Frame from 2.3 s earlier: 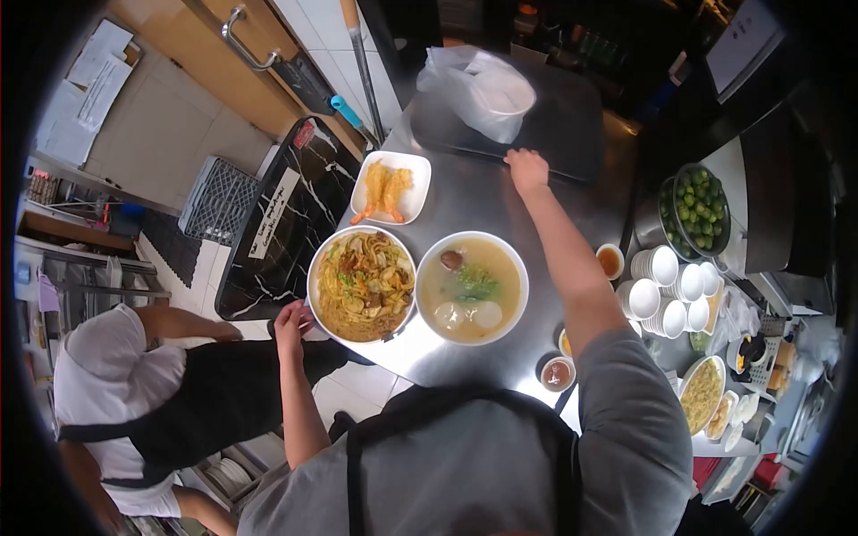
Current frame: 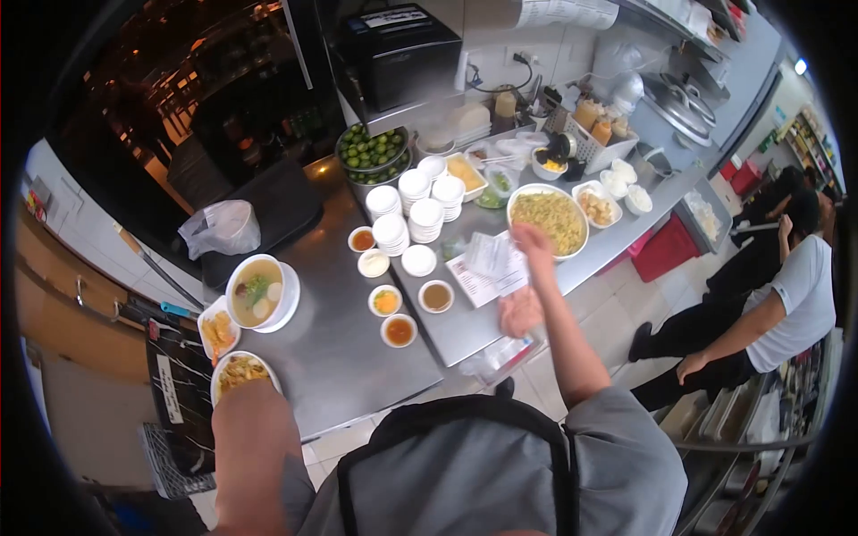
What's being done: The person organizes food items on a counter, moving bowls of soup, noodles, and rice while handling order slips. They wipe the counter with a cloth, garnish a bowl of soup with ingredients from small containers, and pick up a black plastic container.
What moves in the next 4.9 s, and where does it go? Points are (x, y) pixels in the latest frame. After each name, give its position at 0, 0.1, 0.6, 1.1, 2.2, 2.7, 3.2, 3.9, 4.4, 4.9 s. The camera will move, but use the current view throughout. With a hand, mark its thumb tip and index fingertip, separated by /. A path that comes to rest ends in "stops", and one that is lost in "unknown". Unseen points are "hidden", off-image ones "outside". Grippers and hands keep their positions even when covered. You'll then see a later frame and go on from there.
large bowl of fried rice: (547, 221) (547, 221) (545, 218) (569, 242) (321, 364) (330, 358) stops
right hand: (519, 229)/(514, 223) (579, 239)/(586, 231) (569, 245)/(559, 243) (610, 261)/(594, 250) (510, 282)/(495, 284) (592, 159)/(576, 149) (595, 1)/outside stops

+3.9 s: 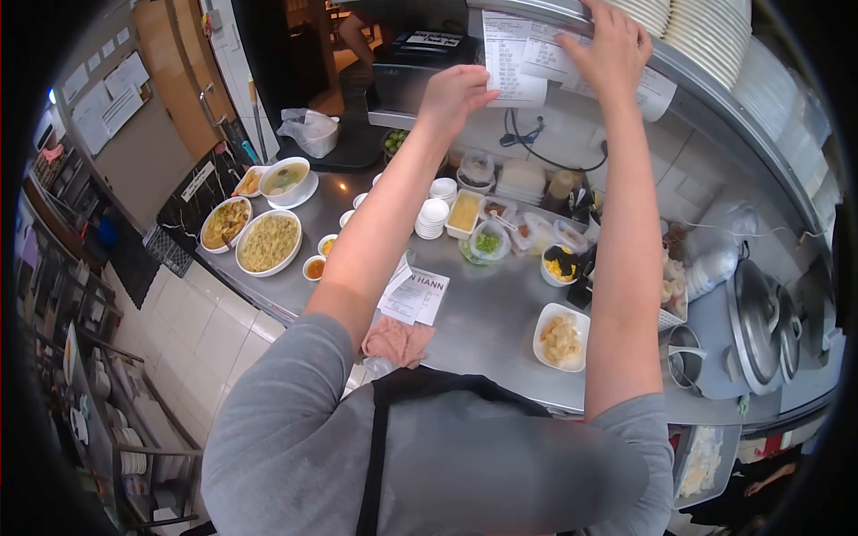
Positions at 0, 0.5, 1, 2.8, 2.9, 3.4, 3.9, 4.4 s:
pink cleaning cloth: (398, 340) (398, 340) (398, 340) (387, 341) (404, 347) (517, 308) (481, 354) (574, 384)
left hand: (484, 70)/(487, 68) (488, 74)/(491, 71) (475, 72)/(489, 74) (393, 233)/(405, 217) (402, 238)/(415, 224) (419, 263)/(434, 259) (456, 311)/(465, 313) (525, 348)/(524, 339)

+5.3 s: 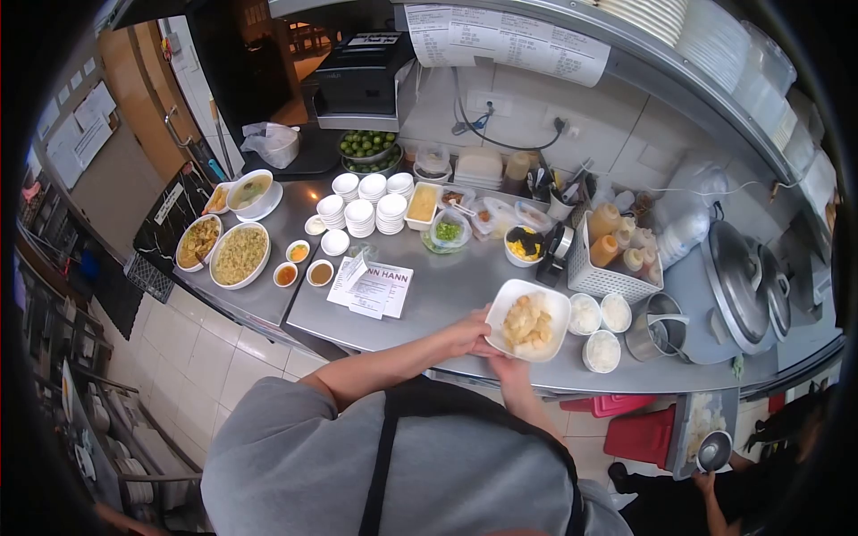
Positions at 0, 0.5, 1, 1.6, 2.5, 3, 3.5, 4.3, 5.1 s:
pink cleaning cloth: (537, 323) (526, 293) (513, 335) (565, 359) (617, 382) (550, 367) (573, 345) (591, 350) (644, 366)
square white dish of fried food: (527, 322) (507, 349) (458, 297) (457, 290) (446, 275) stops
small bowl of white rice: (602, 351) (602, 351) (602, 351) (602, 351) (599, 352) (542, 333) (519, 288) (512, 285) (512, 285)
small bowl of white rice: (582, 314) (582, 314) (582, 314) (582, 314) (582, 314) (582, 314) (573, 302) (554, 296) (554, 296)
small bowl of white rice: (614, 312) (614, 312) (614, 312) (614, 312) (614, 312) (614, 312) (614, 312) (601, 309) (590, 311)
left hand: (494, 331)/(508, 314) (465, 339)/(484, 331) (424, 308)/(439, 299) (424, 302)/(435, 294) (478, 330)/(482, 332) (523, 336)/(526, 343) (510, 288)/(504, 289) (503, 295)/(500, 294) (480, 310)/(485, 313)
right hand: (527, 322)/(511, 307) (535, 302)/(517, 291) (517, 346)/(517, 332) (434, 315)/(439, 296) (635, 367)/(632, 361) (565, 349)/(563, 343) (579, 325)/(585, 315) (596, 329)/(608, 318) (634, 373)/(640, 365)

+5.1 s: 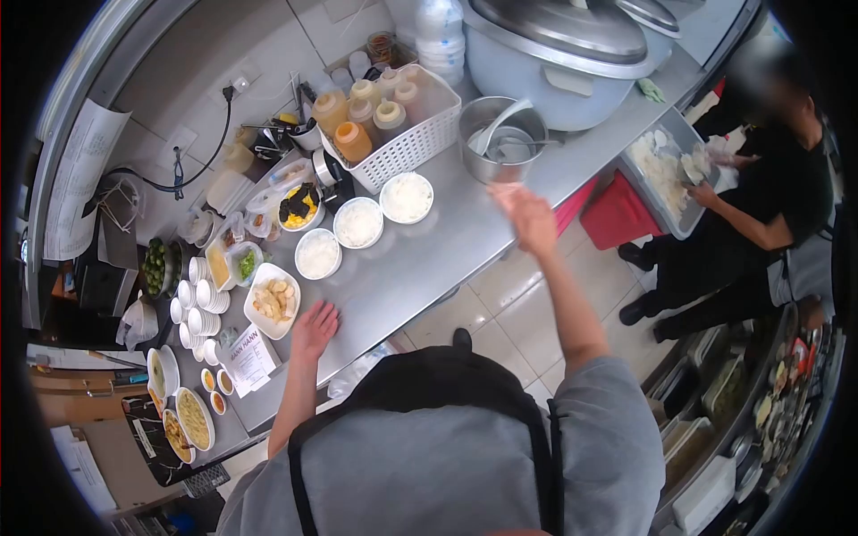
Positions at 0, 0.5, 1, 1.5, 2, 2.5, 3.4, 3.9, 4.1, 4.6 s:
pink cleaning cloth: (509, 200) (580, 145) (372, 284) (301, 339) (301, 354) (308, 357) stops
left hand: (310, 305)/(322, 298) (307, 332)/(318, 325) (282, 365)/(291, 360) (242, 398)/(235, 394) (218, 397)/(208, 389) (346, 351)/(347, 338) (546, 130)/(522, 100) (557, 30)/(554, 19) (552, 32)/(550, 24) (561, 37)/(548, 32)
right hand: (516, 206)/(515, 192) (563, 149)/(574, 137) (358, 327)/(347, 307) (278, 374)/(268, 363) (294, 390)/(280, 379) (513, 372)/(512, 363) (612, 287)/(611, 279) (635, 216)/(633, 209) (632, 192)/(629, 189) (638, 133)/(635, 130)

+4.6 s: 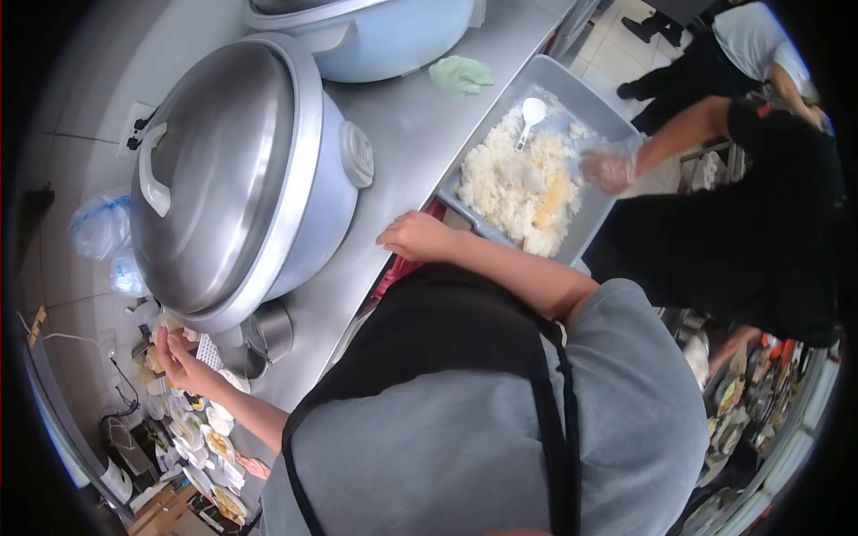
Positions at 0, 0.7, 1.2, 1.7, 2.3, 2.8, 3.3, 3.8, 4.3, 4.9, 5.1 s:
pink cleaning cloth: (253, 466) (253, 466) (253, 466) (253, 466) (253, 466) (253, 466) (261, 472) (253, 443) (213, 437) (248, 448) (251, 446)
square white dish of fried food: (218, 443) (218, 443) (218, 443) (218, 443) (218, 443) (218, 443) (218, 443) (222, 449) (248, 491) (248, 458) (253, 453)
left hand: (169, 335)/(164, 324) (184, 363)/(176, 352) (283, 531)/(276, 528) outside outside (268, 529)/(265, 528) (239, 484)/(239, 477) (233, 469)/(226, 459) (258, 510)/(252, 499) (243, 476)/(238, 462) (233, 460)/(233, 449)
right hand: (389, 246)/(386, 240) (396, 273)/(386, 270) (364, 400)/(360, 400) (364, 475)/(361, 477) (294, 477)/(292, 480) (263, 490)/(261, 491) (263, 481)/(261, 481) (260, 462)/(246, 454) (219, 453)/(211, 452) (242, 461)/(243, 457) (240, 455)/(238, 451)

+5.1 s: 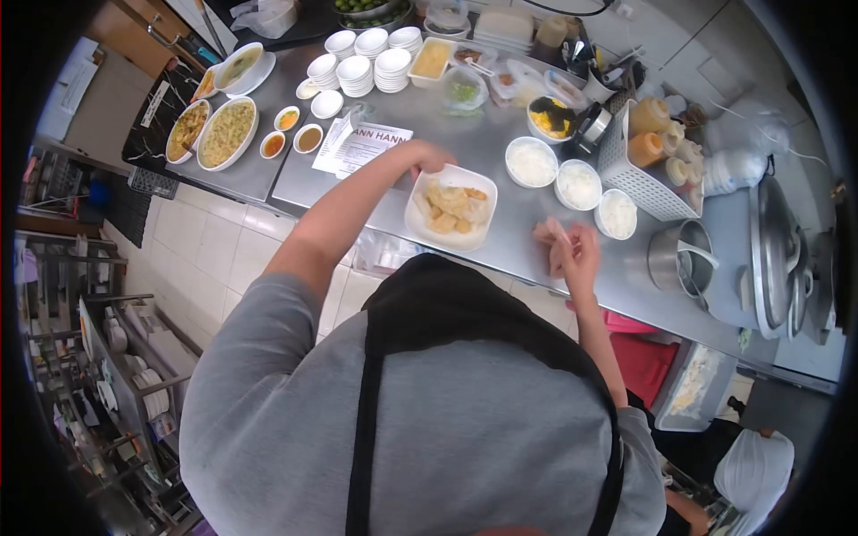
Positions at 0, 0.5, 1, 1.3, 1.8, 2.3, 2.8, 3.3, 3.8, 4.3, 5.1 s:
pink cleaning cloth: (551, 243) (516, 225) (511, 198) (507, 246) (508, 239) (458, 270) (462, 150) (493, 279) (510, 237) (528, 187) (635, 268)
square white dish of fried food: (450, 208) (447, 188) (444, 186) (446, 188) (447, 188) (400, 167) (375, 184) (424, 178) (519, 213) (490, 228) (465, 136)
left hand: (437, 172)/(454, 170) (416, 168)/(414, 154) (410, 200)/(401, 184) (412, 204)/(400, 181) (417, 207)/(419, 178) (369, 197)/(366, 167) (343, 217)/(339, 186) (388, 203)/(390, 170) (478, 222)/(488, 191) (447, 236)/(460, 202) (450, 169)/(444, 150)
right hand: (562, 235)/(566, 230) (513, 201)/(516, 195) (482, 194)/(479, 192) (518, 225)/(511, 224) (489, 222)/(481, 217) (467, 249)/(456, 248) (455, 131)/(453, 129) (501, 269)/(495, 264) (538, 206)/(521, 188) (540, 201)/(521, 182) (621, 269)/(633, 257)

